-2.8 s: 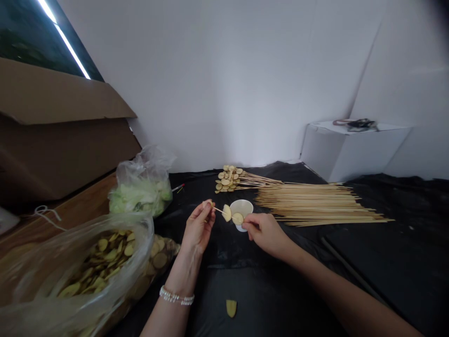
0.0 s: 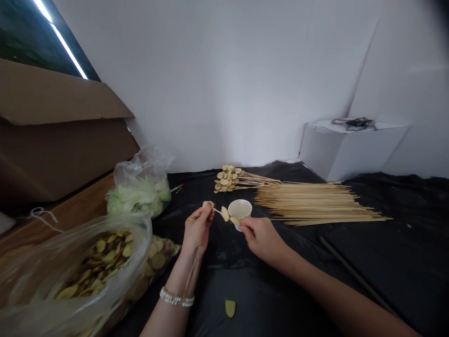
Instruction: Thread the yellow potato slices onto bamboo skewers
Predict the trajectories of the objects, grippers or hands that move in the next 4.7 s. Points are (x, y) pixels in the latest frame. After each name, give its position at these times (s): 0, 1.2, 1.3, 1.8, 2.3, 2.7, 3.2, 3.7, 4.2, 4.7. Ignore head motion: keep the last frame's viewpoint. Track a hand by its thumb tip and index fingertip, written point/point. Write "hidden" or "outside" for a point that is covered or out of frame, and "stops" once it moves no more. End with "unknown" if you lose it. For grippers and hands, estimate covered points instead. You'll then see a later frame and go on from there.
left hand: (213, 205)/(213, 205) (213, 204)/(213, 205) (212, 204)/(212, 206) (212, 204)/(212, 205) (214, 205)/(214, 206) (214, 205)/(214, 206) (216, 206)/(215, 207) (217, 207)/(217, 208) (219, 207)/(220, 208) (221, 207)/(222, 208)

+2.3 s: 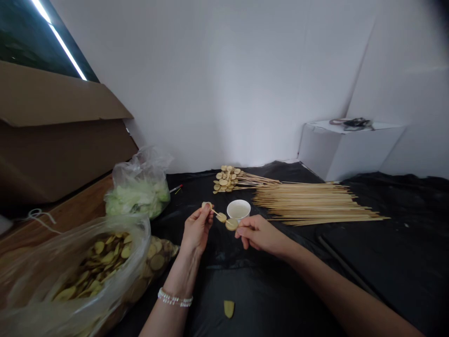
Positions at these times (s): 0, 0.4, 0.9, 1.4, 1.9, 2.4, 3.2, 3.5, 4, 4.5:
bamboo skewer with potato slices: (232, 225) (233, 220) (234, 220) (233, 220) (234, 219) (232, 218) (249, 187) (240, 182) (235, 181) hidden
left hand: (212, 205)/(212, 206) (213, 206)/(213, 207) (214, 207)/(214, 207) (216, 207)/(215, 208) (217, 207)/(218, 208) (219, 207)/(221, 208) (220, 205)/(228, 208) (222, 207)/(228, 209) stops
right hand: (239, 232)/(238, 240) (242, 226)/(243, 236) (242, 226)/(244, 236) (242, 227)/(245, 237) (241, 226)/(246, 236) (238, 226)/(243, 238) (256, 196)/(254, 198) (249, 187)/(247, 188) (239, 181)/(238, 184) unknown

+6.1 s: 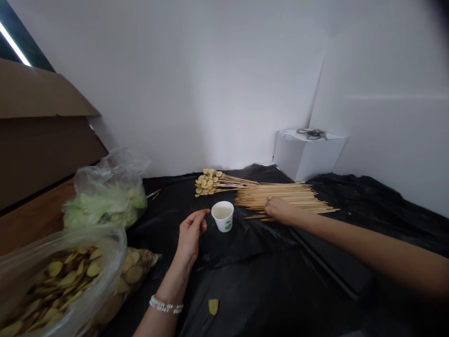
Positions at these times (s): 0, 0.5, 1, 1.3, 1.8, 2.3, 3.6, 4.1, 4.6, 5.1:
white paper cup: (223, 216) (223, 216) (223, 216) (221, 219) (218, 221) (209, 216) (205, 211) (206, 213) (216, 206) (214, 204)
bare bamboo skewer: hidden (277, 219) (265, 210) (249, 215) (247, 220) (244, 216) (243, 214) (239, 224) (240, 227) (229, 276)
handful of potato slices: hidden hidden hidden (222, 225) (219, 225) hidden (202, 233) (199, 231) (196, 229) (193, 228)
left hand: (205, 211)/(209, 212) (203, 210)/(207, 211) (209, 212)/(210, 209) (213, 216)/(212, 210) (213, 219)/(211, 214) (204, 217)/(199, 210) (205, 220)/(205, 218) (209, 217)/(208, 220) (199, 214)/(201, 212) (191, 218)/(197, 208)
right hand: (270, 212)/(270, 215) (269, 212)/(268, 213) (232, 201)/(237, 205) (228, 210)/(228, 214) (226, 213)/(223, 214) (218, 223)/(223, 205) (220, 219)/(226, 194) (215, 234)/(210, 214) (215, 233)/(217, 231) (214, 310)/(215, 301)

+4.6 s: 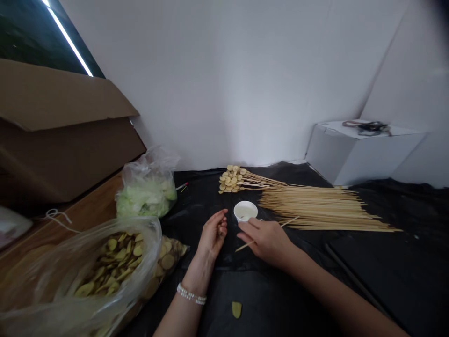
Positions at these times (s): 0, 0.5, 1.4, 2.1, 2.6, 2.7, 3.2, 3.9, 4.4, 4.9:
bare bamboo skewer: (267, 234) (253, 281) (266, 234) (267, 234) (273, 228) (278, 229) (288, 232) stops
half-oval potato slice: (236, 309) (235, 309) (237, 227) (240, 224) (236, 217) (234, 215) (231, 214) stops
handful of potato slices: (220, 227) (218, 225) (233, 236) (238, 238) (233, 235) (232, 233) (228, 231) (227, 231) stops
left hand: (224, 213)/(226, 210) (216, 216)/(221, 205) (231, 215)/(244, 214) (236, 215)/(248, 219) (235, 216)/(238, 214) (234, 216)/(236, 213) (230, 215)/(232, 209) (229, 216)/(229, 210) stops
right hand: (241, 237)/(242, 233) (239, 311)/(239, 302) (246, 230)/(238, 225) (246, 229)/(241, 228) (246, 224)/(249, 217) (250, 221)/(250, 219) (252, 221)/(245, 217) stops

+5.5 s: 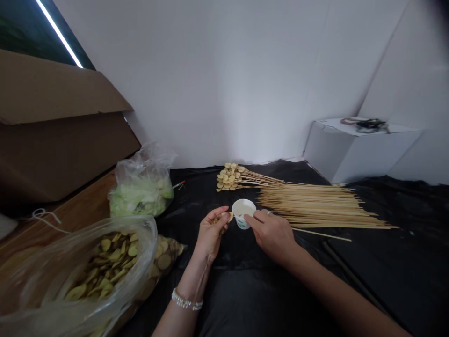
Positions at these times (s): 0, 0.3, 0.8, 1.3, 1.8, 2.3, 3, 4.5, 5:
bare bamboo skewer: (292, 228) (287, 229) (281, 229) (282, 228) (281, 234) (283, 234) (277, 232) (280, 235) (287, 237)
left hand: (231, 215)/(228, 208) (232, 216)/(227, 205) (227, 211)/(228, 212) (226, 210)/(228, 212) (228, 211)/(230, 213) (231, 213)/(232, 215) (227, 210)/(229, 213) (232, 213)/(232, 216) (240, 218)/(242, 220)
right hand: (253, 222)/(245, 220) (251, 223)/(244, 221) (249, 220)/(246, 220) (252, 220)/(249, 224) (250, 222)/(250, 230) (249, 221)/(251, 229) (247, 222)/(248, 225) (250, 221)/(251, 228) (250, 220)/(251, 224)

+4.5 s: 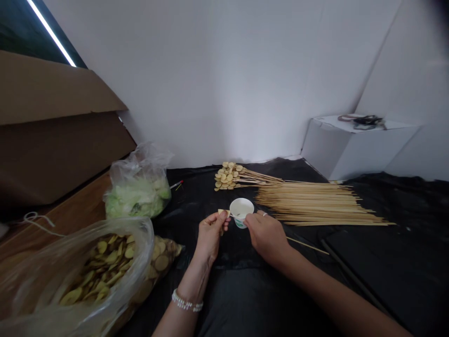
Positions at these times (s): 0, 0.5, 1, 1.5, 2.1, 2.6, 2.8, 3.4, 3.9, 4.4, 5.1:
bare bamboo skewer: (278, 234) (285, 235) (274, 228) (275, 230) (277, 232) (278, 235) (274, 235) (268, 233) (270, 232) (264, 231) (257, 227)
half-oval potato slice: (224, 213) (232, 217) (221, 212) (223, 213) (225, 213) (226, 214) (225, 213) (221, 211) stops
left hand: (229, 213)/(230, 215) (237, 217)/(239, 220) (222, 209)/(224, 210) (226, 211)/(227, 213) (228, 212)/(229, 214) (231, 213)/(232, 216) (231, 213)/(233, 216) (227, 211)/(228, 212) stops

